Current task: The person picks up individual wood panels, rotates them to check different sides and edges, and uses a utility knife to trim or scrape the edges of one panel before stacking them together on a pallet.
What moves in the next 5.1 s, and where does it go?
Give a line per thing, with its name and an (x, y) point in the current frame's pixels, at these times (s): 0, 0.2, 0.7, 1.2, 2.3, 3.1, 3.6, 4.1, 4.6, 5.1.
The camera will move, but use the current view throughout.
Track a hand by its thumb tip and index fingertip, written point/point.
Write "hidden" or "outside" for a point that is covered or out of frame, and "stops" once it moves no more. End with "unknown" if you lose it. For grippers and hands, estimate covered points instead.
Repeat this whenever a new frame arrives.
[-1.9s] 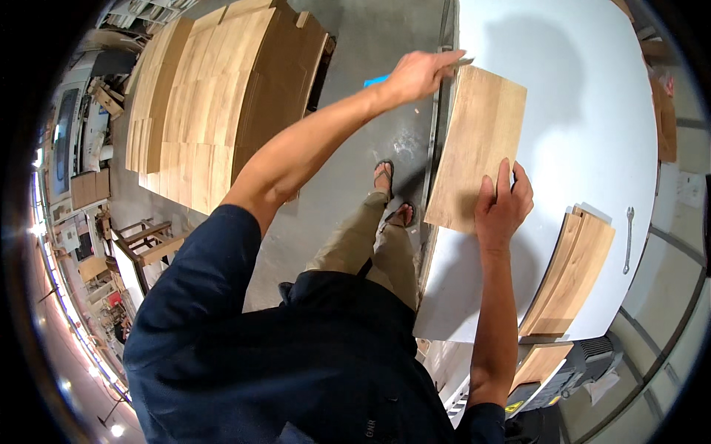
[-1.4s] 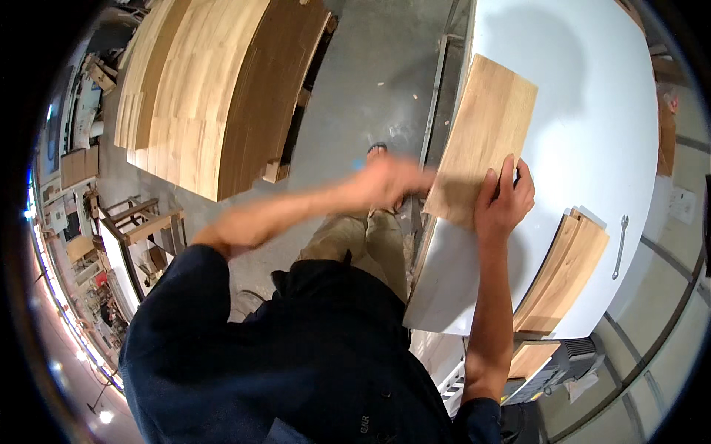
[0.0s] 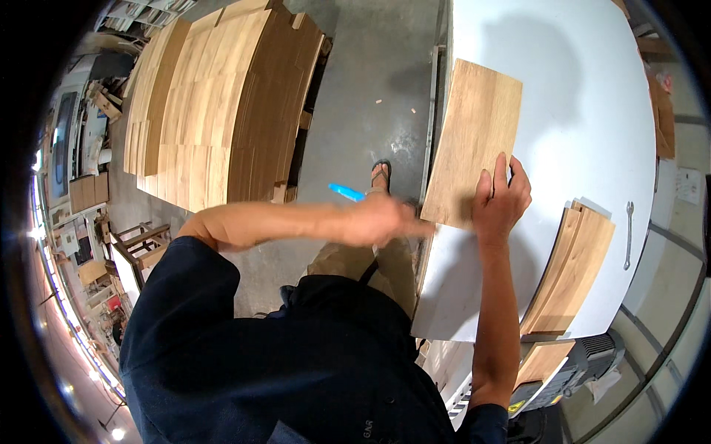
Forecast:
blue-handled utility knife: (353, 195) (370, 74) (410, 260) (473, 276) stops
light wood panel: (474, 144) (470, 145) (465, 142) (471, 146) (134, 273) (101, 242) (129, 191) (142, 156) stops
left hand: (388, 231)/(424, 231) (425, 87)/(457, 76) (444, 313)/(459, 308) (458, 199)/(438, 178) (164, 283)/(166, 276) (123, 258)/(126, 257) (143, 214)/(146, 212) (155, 177)/(157, 176) stops
right hand: (488, 175)/(503, 157) (486, 176)/(502, 157) (487, 170)/(500, 151) (504, 164)/(516, 148) (135, 236)/(139, 218) (109, 211)/(112, 202) (148, 163)/(151, 162) (164, 140)/(164, 143) (168, 135)/(175, 129) (167, 132)/(171, 129)

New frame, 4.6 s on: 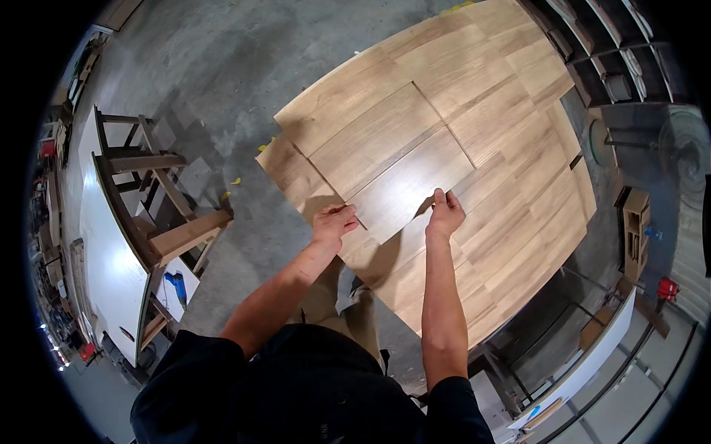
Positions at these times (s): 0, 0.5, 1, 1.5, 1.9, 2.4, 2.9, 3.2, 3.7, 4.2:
light wood panel: (545, 410) (545, 410) (545, 410) (545, 410) (545, 410) (545, 410) (543, 404) (546, 403) (562, 395) (567, 386)
light wood panel: hidden hidden hidden hidden hidden hidden (541, 393) (545, 391) (560, 386) (564, 377)
left hand: (352, 208)/(350, 208) (352, 205)/(351, 209) (329, 260)/(327, 266) (449, 372)/(446, 370) (501, 383)/(498, 382) (554, 389)/(552, 388) (554, 382)/(558, 377) (559, 381)/(559, 378) (577, 371)/(579, 370) (582, 356)/(582, 356)
right hand: (437, 191)/(445, 191) (441, 187)/(444, 187) (421, 318)/(416, 316) (427, 415)/(427, 412) (470, 430)/(470, 427) (521, 414)/(516, 417) (526, 411)/(525, 411) (527, 410)/(526, 410) (541, 402)/(539, 405) (546, 393)/(546, 399)

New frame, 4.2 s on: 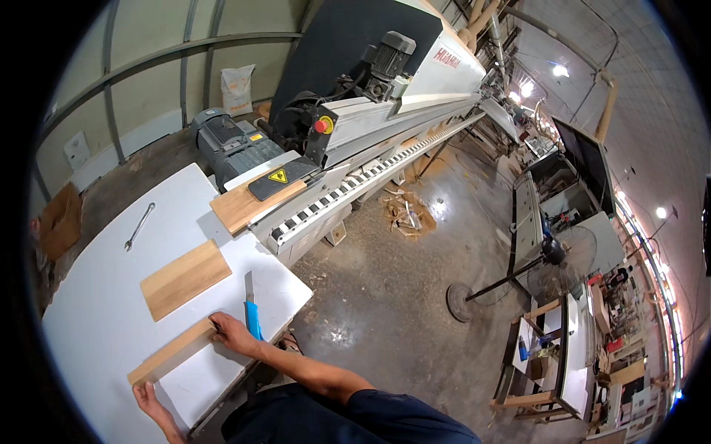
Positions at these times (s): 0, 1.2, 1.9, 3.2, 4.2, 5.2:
light wood panel: (173, 351) (301, 407) (519, 417) (548, 430) outside outside
light wood panel: (177, 355) (284, 396) (477, 430) (535, 439) outside outside
left hand: (146, 384)/(142, 379) outside (516, 415)/(513, 421) (539, 409)/(537, 410) outside outside
right hand: (216, 337)/(211, 321) (286, 317)/(271, 310) (441, 424)/(429, 436) outside outside outside

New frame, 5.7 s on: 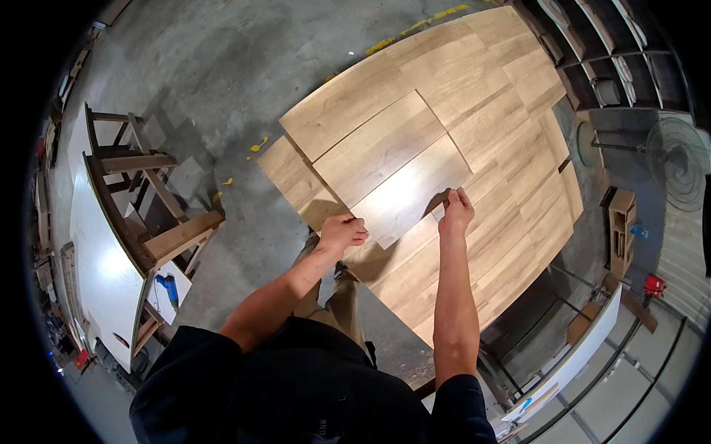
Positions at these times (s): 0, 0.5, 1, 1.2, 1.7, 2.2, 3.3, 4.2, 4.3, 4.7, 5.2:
left hand: (361, 223)/(361, 226) (361, 219)/(356, 228) (340, 189)/(335, 189) (351, 187)/(346, 184) (313, 104)/(300, 90) (326, 103)/(323, 99) (322, 262)/(315, 260) (390, 231)/(382, 224) (397, 222)/(388, 213) (435, 206)/(420, 195) (453, 192)/(443, 176)
right hand: (451, 191)/(458, 188) (447, 194)/(458, 188) (441, 193)/(445, 198) (442, 193)/(446, 199) (446, 195)/(437, 192) (444, 196)/(437, 195) (403, 283)/(396, 283) (365, 397)/(364, 394) (369, 394)/(366, 391) (380, 389)/(377, 386) (371, 397)/(364, 394)

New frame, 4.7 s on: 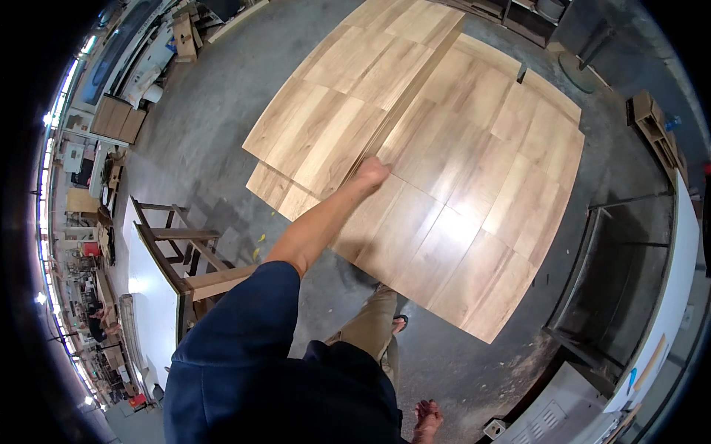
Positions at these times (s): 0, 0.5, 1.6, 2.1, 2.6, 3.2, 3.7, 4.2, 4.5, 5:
light wood panel: hidden hidden (622, 421) (622, 421) (622, 421) (621, 421) (637, 405) (649, 365) stops
left hand: (391, 166)/(379, 166) (408, 149)/(398, 143) (437, 306)/(433, 311) (492, 341)/(488, 342) (542, 317)/(542, 320) (635, 327)/(631, 326) (645, 365)/(642, 365) (654, 331)/(652, 335) (655, 319)/(659, 319) (650, 323)/(655, 330)
right hand: (431, 404)/(428, 402) (416, 413)/(410, 411) (413, 407)/(410, 404) (458, 417)/(454, 413) (576, 410)/(574, 404) (623, 406)/(622, 396) (635, 374)/(636, 370) (624, 382)/(623, 379) (622, 374)/(617, 379) (621, 373)/(619, 379)

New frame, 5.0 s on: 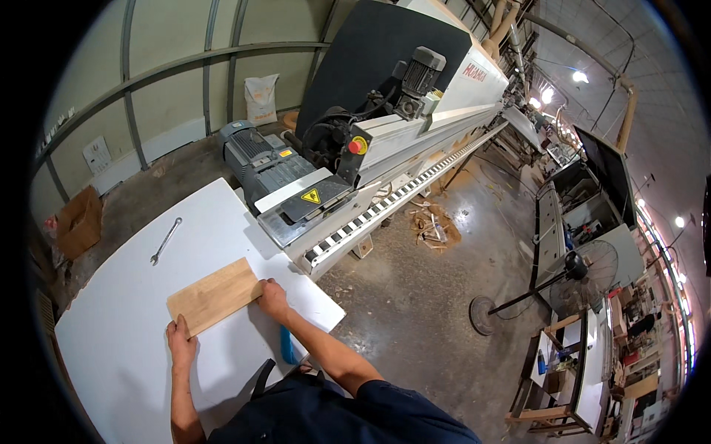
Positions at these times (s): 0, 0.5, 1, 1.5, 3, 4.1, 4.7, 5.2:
light wood panel: (216, 301) (214, 297) (213, 299) (213, 325) (203, 337) (228, 396) (200, 377) (200, 367)
light wood panel: (214, 296) (213, 293) (211, 295) (212, 322) (203, 334) (228, 394) (200, 372) (200, 362)
left hand: (192, 338)/(179, 316) (188, 333)/(176, 312) (187, 335)/(175, 314) (185, 357)/(174, 335) (162, 343)/(159, 340) (188, 364)/(180, 363) (160, 360)/(155, 343) (160, 351)/(161, 339)
right hand: (258, 298)/(261, 287) (256, 296)/(262, 287) (257, 296)/(261, 288) (259, 328)/(265, 319) (239, 322)/(243, 319) (280, 394)/(278, 392) (261, 382)/(265, 369) (262, 380)/(266, 371)

